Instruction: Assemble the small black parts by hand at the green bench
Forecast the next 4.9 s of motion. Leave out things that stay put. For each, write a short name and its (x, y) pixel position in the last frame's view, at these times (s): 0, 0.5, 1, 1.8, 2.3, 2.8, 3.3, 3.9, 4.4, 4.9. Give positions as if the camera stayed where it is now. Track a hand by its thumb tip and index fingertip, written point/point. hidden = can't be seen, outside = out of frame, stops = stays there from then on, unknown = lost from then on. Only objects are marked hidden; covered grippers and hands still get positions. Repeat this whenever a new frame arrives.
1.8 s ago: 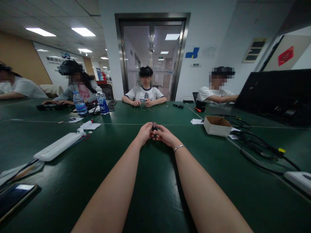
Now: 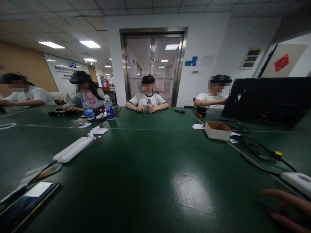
small black clamp assembly with metal screw: hidden (166, 141) (161, 139) stops

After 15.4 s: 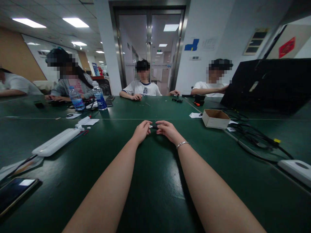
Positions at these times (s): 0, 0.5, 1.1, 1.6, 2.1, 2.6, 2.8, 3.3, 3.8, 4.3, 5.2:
left hand: (150, 124)/(152, 124) (150, 125)/(152, 124) (149, 124)/(153, 125) (150, 124)/(153, 125) (149, 125)/(153, 126) (150, 125)/(153, 125) (150, 123)/(151, 126) (152, 122)/(147, 129) (154, 124)/(148, 131) (150, 126)/(152, 124) (151, 125)/(148, 132)
right hand: (157, 127)/(156, 123) (157, 127)/(156, 123) (157, 127)/(156, 123) (157, 127)/(156, 123) (157, 127)/(156, 123) (157, 127)/(156, 123) (157, 127)/(156, 123) (153, 135)/(151, 128) stops

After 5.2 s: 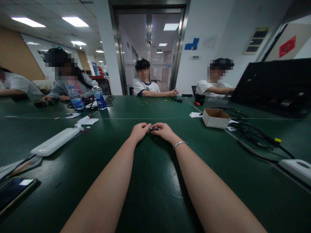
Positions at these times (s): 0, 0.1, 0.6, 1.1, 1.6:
left hand: (151, 124)/(148, 131) (151, 124)/(148, 132) (150, 124)/(147, 133) (152, 125)/(148, 132) (151, 126)/(152, 124)

